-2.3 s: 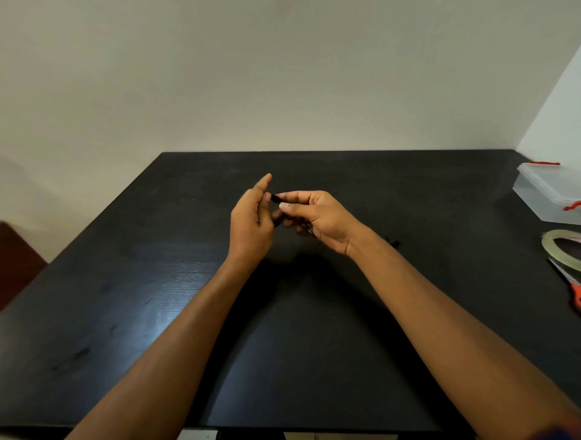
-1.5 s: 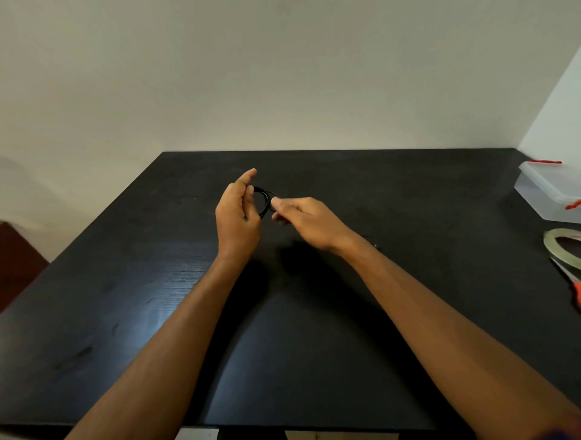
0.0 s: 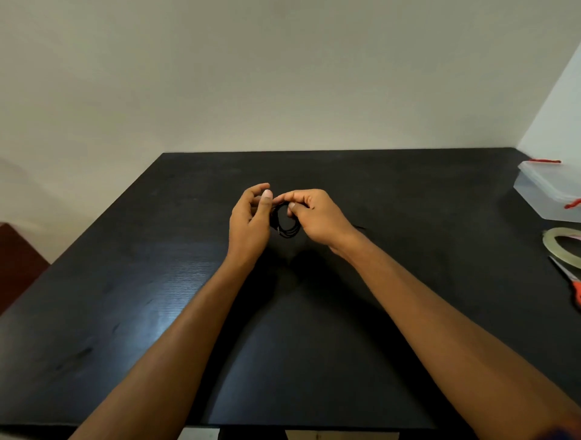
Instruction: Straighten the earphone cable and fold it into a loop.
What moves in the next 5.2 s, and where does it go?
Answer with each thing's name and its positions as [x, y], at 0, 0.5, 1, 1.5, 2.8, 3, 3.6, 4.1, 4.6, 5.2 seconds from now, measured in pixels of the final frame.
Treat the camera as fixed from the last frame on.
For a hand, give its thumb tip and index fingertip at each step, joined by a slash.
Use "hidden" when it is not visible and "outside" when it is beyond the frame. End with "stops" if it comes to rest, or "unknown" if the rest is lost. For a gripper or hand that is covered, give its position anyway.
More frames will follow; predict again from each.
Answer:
black wired earphones: [286, 221] [286, 222] [283, 218] [283, 214] [287, 212] [288, 213] [300, 222] [298, 219] [292, 215] [289, 224]
left hand: [267, 193]/[269, 185] [275, 201]/[271, 183] [260, 199]/[268, 182] [265, 200]/[267, 182] [276, 209]/[278, 205] [279, 212]/[281, 209] [287, 209]/[294, 214] [282, 207]/[292, 209] [278, 204]/[286, 206] [280, 207]/[291, 214]
right hand: [293, 204]/[273, 201] [289, 202]/[273, 194] [281, 203]/[269, 197] [288, 195]/[270, 192] [292, 199]/[279, 198] [292, 198]/[280, 200] [295, 206]/[283, 203] [296, 203]/[287, 199] [294, 203]/[289, 195] [289, 210]/[286, 200]

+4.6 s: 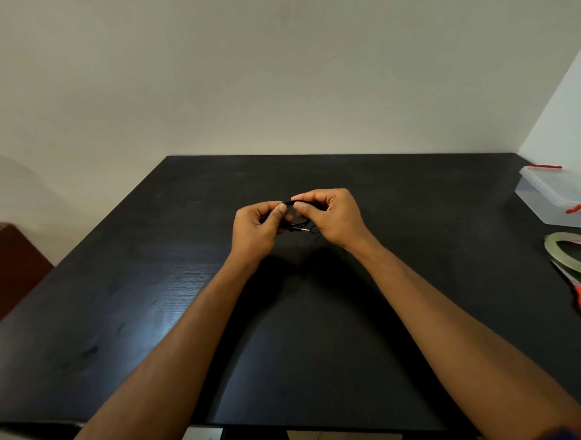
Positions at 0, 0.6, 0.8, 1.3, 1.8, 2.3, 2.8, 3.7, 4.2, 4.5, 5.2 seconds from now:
black wired earphones: [297, 218] [293, 226] [289, 224] [291, 220] [294, 230] [290, 223] [285, 216] [266, 210] [273, 211] [274, 212] [282, 213]
left hand: [283, 207]/[291, 209] [285, 209]/[296, 216] [279, 207]/[288, 210] [280, 207]/[289, 210] [285, 211]/[294, 211] [278, 206]/[288, 207] [269, 203]/[278, 203] [251, 202]/[258, 201] [258, 201]/[267, 200] [260, 202]/[266, 201] [275, 203]/[282, 200]
right hand: [298, 205]/[294, 197] [294, 212]/[291, 203] [292, 214]/[290, 201] [298, 209]/[297, 198] [296, 214]/[293, 204] [294, 210]/[291, 201] [302, 191]/[303, 188] [280, 221]/[286, 212] [284, 214]/[293, 202] [286, 212]/[286, 208] [289, 216]/[295, 202]

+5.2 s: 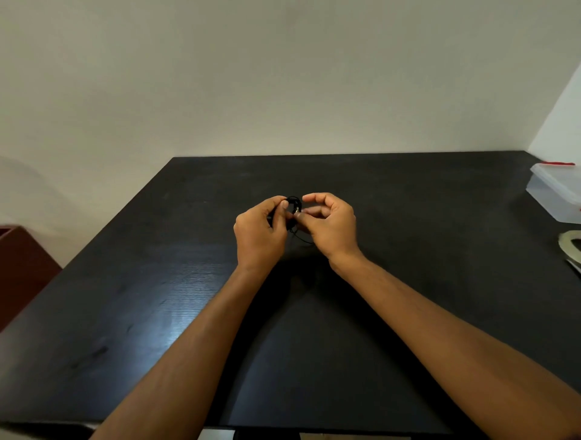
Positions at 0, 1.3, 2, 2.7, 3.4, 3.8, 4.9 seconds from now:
black wired earphones: [290, 212] [288, 202] [299, 204] [298, 225] [286, 214] [302, 227] [293, 218]
left hand: [283, 202]/[290, 199] [276, 195]/[281, 189] [287, 204]/[293, 201] [285, 200]/[287, 194] [271, 190]/[276, 189] [290, 201]/[291, 193] [281, 196]/[288, 193]
right hand: [297, 216]/[302, 202] [297, 201]/[283, 206] [306, 199]/[295, 198] [294, 208]/[280, 204] [293, 203]/[282, 190] [299, 208]/[285, 202] [299, 201]/[289, 192]

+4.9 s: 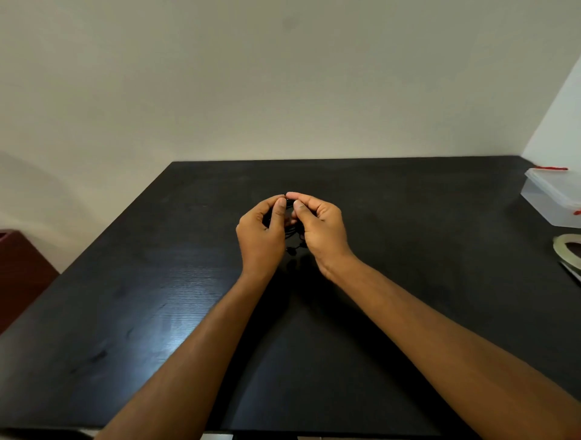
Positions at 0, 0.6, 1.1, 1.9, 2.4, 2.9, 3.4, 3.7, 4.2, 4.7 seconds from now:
black wired earphones: [291, 222] [306, 231] [296, 228] [299, 229] [293, 228] [297, 228] [302, 227] [297, 222] [289, 220] [284, 215]
left hand: [280, 200]/[287, 197] [296, 211]/[303, 220] [280, 203]/[287, 220] [285, 202]/[297, 215] [274, 204]/[284, 218] [283, 207]/[297, 220] [295, 209]/[305, 216] [285, 206]/[294, 210] [278, 203]/[287, 208] [271, 203]/[276, 204]
right hand: [298, 206]/[287, 196] [304, 208]/[291, 200] [293, 207]/[287, 198] [299, 203]/[284, 201] [289, 208]/[279, 199] [303, 206]/[287, 204] [304, 204]/[288, 206] [299, 205]/[289, 201] [297, 207]/[287, 199] [278, 216]/[284, 197]

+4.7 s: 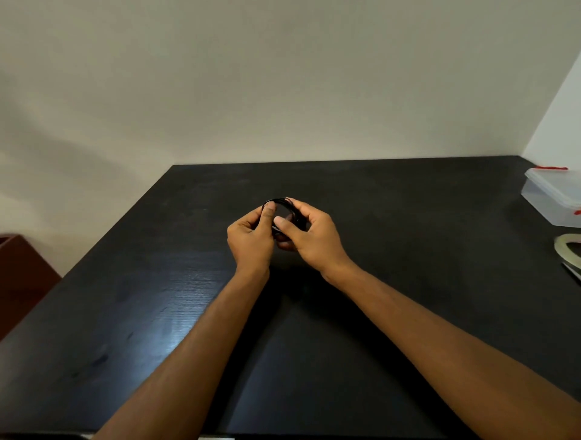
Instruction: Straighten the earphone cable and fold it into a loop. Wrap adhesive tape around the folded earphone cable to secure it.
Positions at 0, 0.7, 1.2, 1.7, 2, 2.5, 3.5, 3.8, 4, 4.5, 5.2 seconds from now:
black wired earphones: [284, 218] [290, 213] [296, 204] [296, 207] [297, 210] [292, 212] [301, 220] [300, 220] [301, 221] [329, 221] [448, 236]
left hand: [271, 206]/[276, 206] [280, 207]/[287, 210] [296, 213]/[300, 211] [293, 215]/[299, 215] [293, 216]/[299, 218] [290, 213]/[295, 217] [300, 221]/[307, 223] [298, 222]/[304, 227] [299, 223]/[305, 229] [324, 222]/[327, 232] [446, 236]/[444, 249]
right hand: [278, 218]/[284, 200] [289, 216]/[289, 204] [295, 209]/[296, 200] [299, 213]/[295, 206] [299, 216]/[295, 208] [299, 202]/[297, 203] [312, 210]/[305, 205] [311, 209]/[304, 210] [309, 212]/[307, 204] [333, 222]/[335, 211] [488, 233]/[490, 225]

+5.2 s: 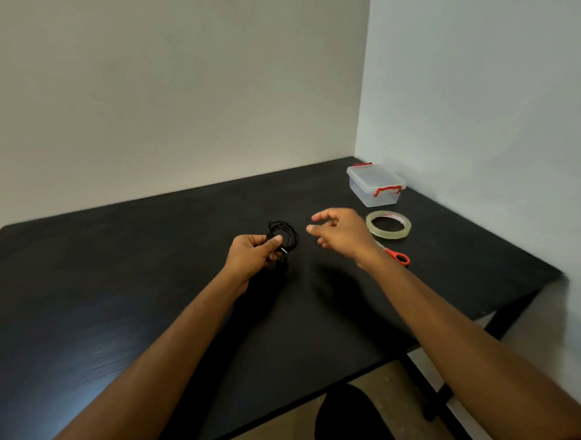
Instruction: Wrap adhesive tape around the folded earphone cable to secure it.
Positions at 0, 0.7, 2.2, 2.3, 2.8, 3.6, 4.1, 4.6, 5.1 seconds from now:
black wired earphones: [282, 237] [316, 224] [315, 226] [315, 226] [281, 203] [255, 195] [277, 217] [281, 221] [281, 221]
roll of clear adhesive tape: [389, 224] [389, 224] [381, 233] [380, 233] [309, 221] [274, 240] [270, 260] stops
left hand: [280, 237]/[282, 248] [312, 224]/[314, 235] [313, 228]/[315, 237] [312, 228]/[315, 236] [281, 207]/[286, 210] [253, 200]/[259, 201] [275, 217]/[277, 230] [278, 222]/[279, 236] [278, 220]/[281, 228]
right hand: [308, 228]/[311, 220] [362, 221]/[367, 219] [355, 219]/[355, 221] [356, 217]/[354, 219] [309, 193]/[309, 193] [285, 217]/[284, 212] [285, 231]/[283, 227] [290, 230]/[287, 229] [341, 229]/[341, 228]

